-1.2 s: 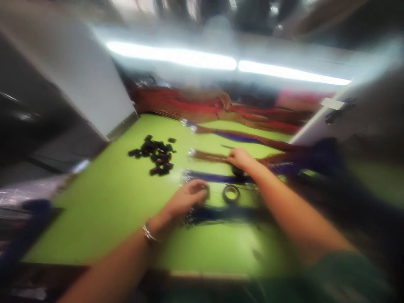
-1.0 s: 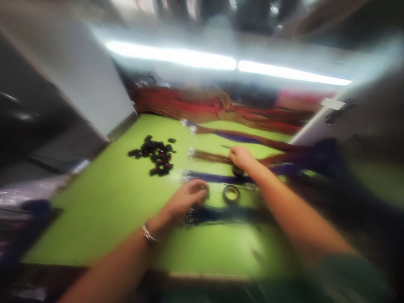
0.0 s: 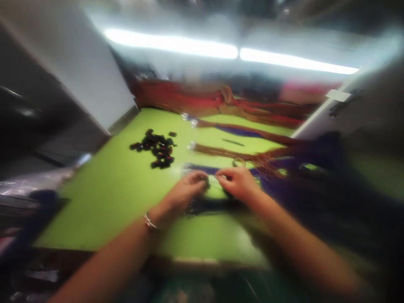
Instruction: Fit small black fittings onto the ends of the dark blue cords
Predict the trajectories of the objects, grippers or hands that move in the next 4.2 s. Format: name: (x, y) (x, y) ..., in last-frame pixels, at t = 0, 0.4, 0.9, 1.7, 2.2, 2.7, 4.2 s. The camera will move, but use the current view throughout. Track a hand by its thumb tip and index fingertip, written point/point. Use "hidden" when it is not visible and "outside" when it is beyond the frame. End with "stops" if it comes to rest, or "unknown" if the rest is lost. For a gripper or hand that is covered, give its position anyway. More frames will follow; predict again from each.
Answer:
small black fitting: (206, 181) (206, 181) (209, 183) (210, 186) (322, 161) hidden hidden
small black fitting: (155, 165) (155, 165) (155, 165) (155, 165) (155, 165) hidden (194, 175)
thin brown cord: (216, 176) (217, 178) (214, 181) (214, 186) (310, 161) hidden hidden
left hand: (208, 183)/(208, 178) (209, 183)/(209, 177) (210, 184)/(210, 180) (212, 187)/(214, 184) (198, 172)/(205, 175) (154, 154)/(157, 154) (195, 174)/(196, 169)
right hand: (219, 177)/(215, 178) (219, 182)/(220, 186) (217, 181)/(221, 190) (216, 188)/(218, 192) (311, 164)/(311, 162) (274, 176)/(267, 172) (210, 180)/(209, 185)

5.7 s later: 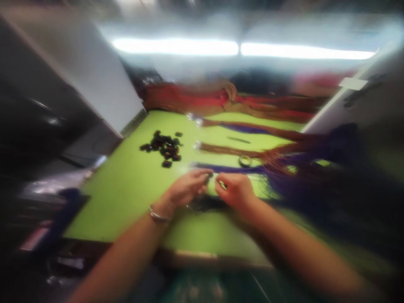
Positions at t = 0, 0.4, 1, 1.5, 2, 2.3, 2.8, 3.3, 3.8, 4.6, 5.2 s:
small black fitting: (209, 178) (209, 179) (208, 179) (209, 178) (211, 182) (208, 189) (209, 189) (210, 187) (209, 175) (210, 177) (211, 178)
thin dark blue cord: (217, 179) (215, 180) (216, 180) (216, 182) (216, 184) (215, 190) hidden hidden hidden hidden hidden
thin blue cord: hidden hidden hidden hidden hidden (213, 165) (207, 162) (205, 160) (217, 173) (216, 176) (216, 176)
left hand: (209, 178)/(212, 172) (211, 180)/(210, 174) (210, 178)/(210, 177) (212, 180)/(209, 175) (213, 185)/(212, 181) (209, 195)/(210, 191) (210, 196)/(212, 192) (210, 193)/(213, 188) (209, 176)/(209, 170) (211, 182)/(211, 174) (213, 182)/(211, 175)
right hand: (220, 181)/(220, 187) (219, 184)/(222, 189) (220, 181)/(220, 187) (219, 184)/(219, 189) (219, 187)/(218, 192) (215, 165)/(213, 167) (207, 162)/(207, 164) (206, 160)/(205, 161) (221, 175)/(219, 180) (217, 180)/(220, 185) (219, 181)/(217, 185)

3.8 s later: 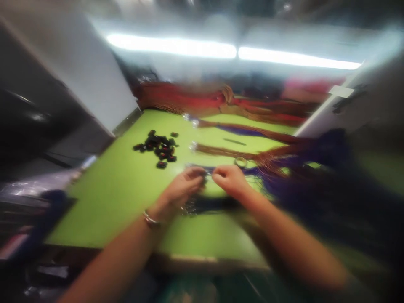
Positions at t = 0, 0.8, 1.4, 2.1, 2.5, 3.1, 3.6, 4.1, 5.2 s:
thin brown cord: hidden hidden hidden (226, 152) (228, 151) (213, 151) (213, 170) (213, 173) (214, 176)
right hand: (216, 177)/(214, 181) (213, 182)/(215, 187) (215, 182)/(213, 186) (227, 154)/(227, 154) (228, 151)/(228, 153) (215, 156)/(215, 160) (215, 171)/(214, 175) (216, 175)/(216, 179) (216, 178)/(215, 181)

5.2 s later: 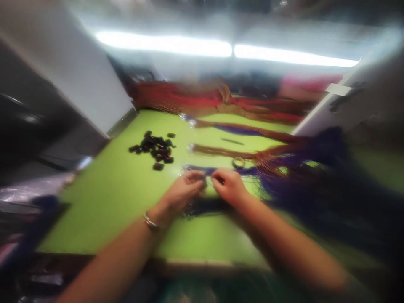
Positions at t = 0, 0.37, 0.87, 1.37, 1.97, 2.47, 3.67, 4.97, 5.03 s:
small black fitting: (204, 180) (208, 181) (322, 154) hidden hidden hidden hidden hidden hidden
small black fitting: (158, 167) (158, 167) (158, 167) hidden hidden (162, 169) (182, 175) (198, 180) (199, 181)
thin brown cord: (211, 178) (211, 180) (309, 156) hidden hidden hidden hidden hidden hidden
thin dark blue cord: hidden hidden hidden hidden hidden (209, 198) (204, 178) (203, 175) (203, 175)
left hand: (206, 183)/(204, 177) (207, 186)/(206, 179) (205, 178)/(206, 174) (180, 166)/(183, 162) (157, 163)/(157, 160) (165, 170)/(167, 169) (183, 173)/(186, 169) (199, 181)/(205, 173) (199, 181)/(205, 173)
right hand: (214, 179)/(212, 182) (211, 182)/(210, 186) (323, 155)/(319, 155) (258, 189)/(251, 184) (227, 185)/(228, 189) (216, 197)/(219, 203) (207, 182)/(204, 184) (204, 174)/(206, 184) (205, 174)/(208, 183)

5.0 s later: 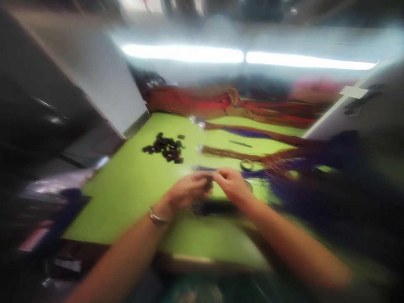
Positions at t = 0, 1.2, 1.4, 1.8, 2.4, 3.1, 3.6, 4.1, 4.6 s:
small black fitting: (209, 181) (208, 179) (206, 179) (208, 180) (204, 187) (205, 180) (202, 175) (204, 177) (207, 179)
thin blue cord: hidden hidden hidden hidden (212, 168) (215, 164) (206, 168) (211, 177) (212, 179)
left hand: (209, 181)/(215, 174) (209, 179)/(210, 172) (208, 178)/(209, 171) (210, 180)/(211, 173) (203, 194)/(208, 188) (204, 188)/(208, 182) (202, 180)/(205, 172) (205, 178)/(207, 170) (207, 181)/(210, 173)
right hand: (215, 174)/(217, 184) (213, 179)/(215, 186) (214, 176)/(216, 183) (213, 179)/(216, 185) (214, 168)/(213, 170) (215, 163)/(216, 167) (209, 168)/(206, 171) (213, 178)/(215, 186) (215, 181)/(217, 188)

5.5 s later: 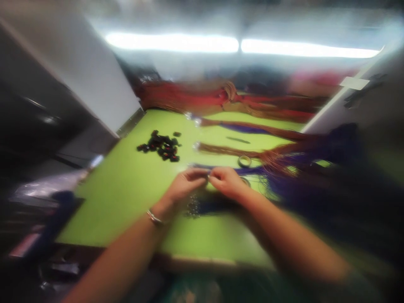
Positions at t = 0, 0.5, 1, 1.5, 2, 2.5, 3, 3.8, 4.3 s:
thin brown cord: hidden (229, 150) (239, 150) (216, 150) (213, 170) stops
right hand: (212, 178)/(212, 184) (230, 155)/(230, 157) (238, 148)/(239, 150) (218, 153)/(216, 155) (215, 171)/(214, 175) (215, 172)/(218, 178) stops

